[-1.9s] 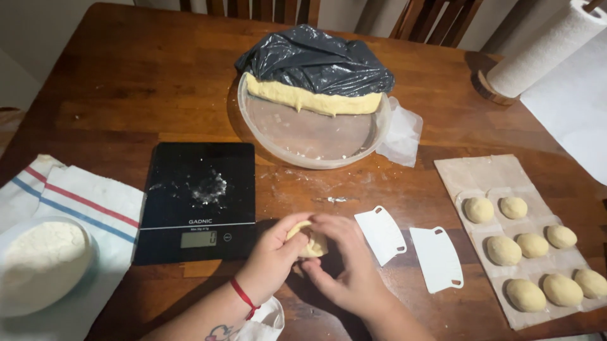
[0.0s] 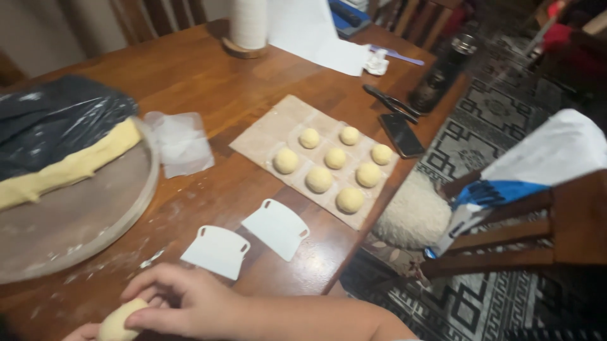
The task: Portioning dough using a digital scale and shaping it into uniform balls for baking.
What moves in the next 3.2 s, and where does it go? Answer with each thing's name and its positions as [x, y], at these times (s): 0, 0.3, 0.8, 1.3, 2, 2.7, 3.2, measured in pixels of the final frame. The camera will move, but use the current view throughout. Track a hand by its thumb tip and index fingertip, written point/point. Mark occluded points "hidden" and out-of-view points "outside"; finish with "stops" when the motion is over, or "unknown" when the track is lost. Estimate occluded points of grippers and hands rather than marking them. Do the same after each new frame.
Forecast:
round dough ball: [121, 322] [106, 332] outside outside outside outside outside
left hand: [70, 325]/[90, 288] outside/[112, 315] outside/[109, 319] outside/[124, 325] outside outside outside
right hand: [135, 324]/[127, 299] outside/[117, 326] outside outside outside outside outside

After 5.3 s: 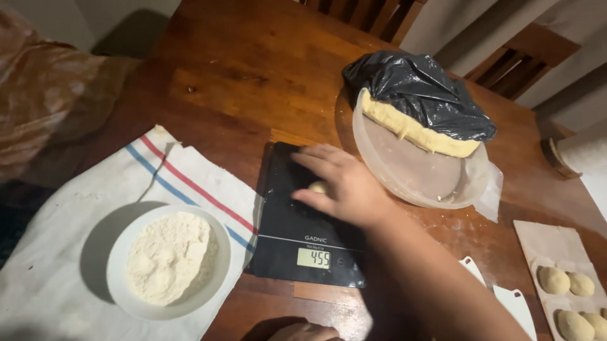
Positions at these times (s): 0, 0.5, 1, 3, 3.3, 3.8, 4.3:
round dough ball: [318, 189] [325, 209] [332, 229] [536, 251] [543, 245] stops
white plastic dough scraper: [473, 271] [473, 271] [473, 271] [473, 271] [473, 271] [457, 277] [482, 143]
right hand: [293, 197]/[294, 157] [267, 255]/[256, 210] [338, 258]/[329, 212] [541, 255]/[553, 227] [469, 295]/[486, 273] [474, 292]/[466, 263] [488, 154]/[488, 142]

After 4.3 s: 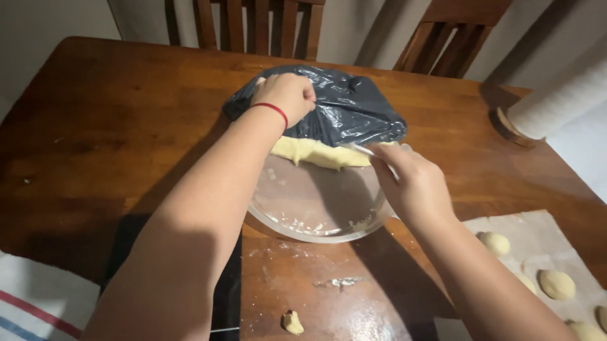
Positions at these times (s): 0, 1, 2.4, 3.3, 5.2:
white plastic dough scraper: [365, 151] [302, 153] [290, 143] [342, 134] outside
black plastic bag: [332, 106] [331, 107] [335, 103] [343, 100] [308, 113]
left hand: [314, 101]/[314, 105] [309, 83]/[313, 95] [307, 56]/[309, 62] [327, 81]/[332, 89] outside
right hand: [374, 162]/[369, 149] [320, 168]/[306, 149] [273, 167]/[292, 160] [353, 152]/[340, 132] outside

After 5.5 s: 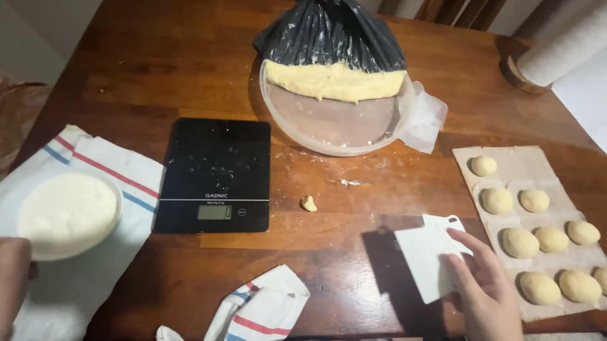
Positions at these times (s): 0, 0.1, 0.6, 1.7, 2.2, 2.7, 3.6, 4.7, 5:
white plastic dough scraper: [430, 260] [409, 247] [342, 203] [391, 209] [369, 213] [390, 205] [311, 215] [409, 107] [380, 63]
bowl of flour: [85, 203] [90, 196] [310, 196] [89, 153] [83, 174] [77, 196] stops
small dough scrap: [309, 204] [309, 204] [309, 204] [309, 204] [309, 204] [309, 204] [297, 156] hidden hidden
right hand: [449, 256]/[448, 232] [430, 241]/[428, 215] [356, 202]/[353, 174] [406, 211]/[409, 187] [381, 218]/[383, 194] [403, 206]/[407, 190] [319, 214]/[319, 194] [425, 116]/[430, 105] [400, 65]/[392, 58]

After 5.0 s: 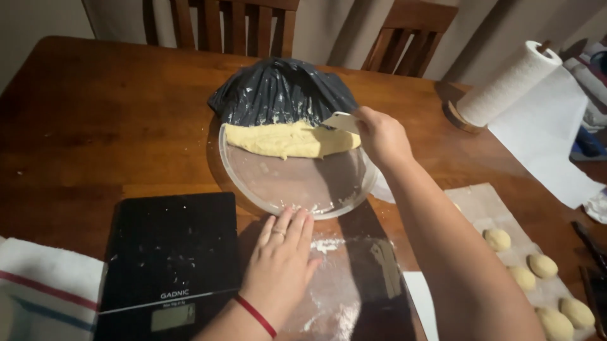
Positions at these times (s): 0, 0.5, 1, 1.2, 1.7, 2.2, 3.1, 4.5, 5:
white plastic dough scraper: [343, 123] [332, 140] [337, 141] [307, 127] [292, 139] [253, 125] [304, 171] [431, 320] [418, 309]
large dough chunk: [289, 141] [282, 141] [275, 141] [269, 140] [277, 150] [255, 146] [296, 190] [345, 275] [324, 285]
left hand: [320, 261]/[312, 215] [321, 260]/[310, 213] [322, 261]/[310, 213] [323, 262]/[309, 214] [323, 261]/[309, 215] [321, 264]/[307, 225] [334, 260]/[308, 207] [341, 300]/[350, 258] [268, 245]/[269, 251]
right hand: [363, 125]/[354, 118] [346, 132]/[337, 130] [353, 134]/[346, 128] [323, 120]/[319, 116] [305, 136]/[300, 131] [265, 116]/[258, 113] [316, 166]/[308, 164] [450, 335]/[449, 317] [436, 325]/[439, 310]

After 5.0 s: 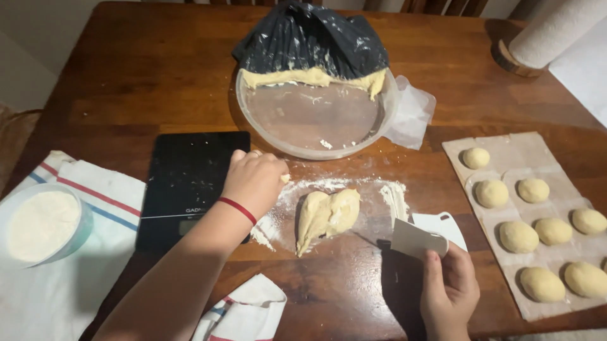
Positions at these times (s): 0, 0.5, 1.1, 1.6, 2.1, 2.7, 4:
white plastic dough scraper: [417, 241] [392, 239] [349, 221] [313, 210] [307, 219] [360, 234] [348, 228]
large dough chunk: [328, 215] [331, 213] [311, 213] stops
irregular dough portion: hidden hidden hidden hidden [292, 239] [272, 213] [194, 169]
left hand: [277, 176]/[278, 182] [312, 231]/[309, 230] [295, 261]/[290, 263] [295, 266]/[284, 266] [305, 257]/[283, 224] [263, 215]/[259, 202] [166, 164]/[164, 167]
right hand: [434, 255]/[440, 243] [408, 251]/[412, 233] [369, 238]/[367, 203] [334, 225]/[320, 198] [322, 237]/[320, 207] [374, 248]/[387, 218] [357, 239]/[371, 208]

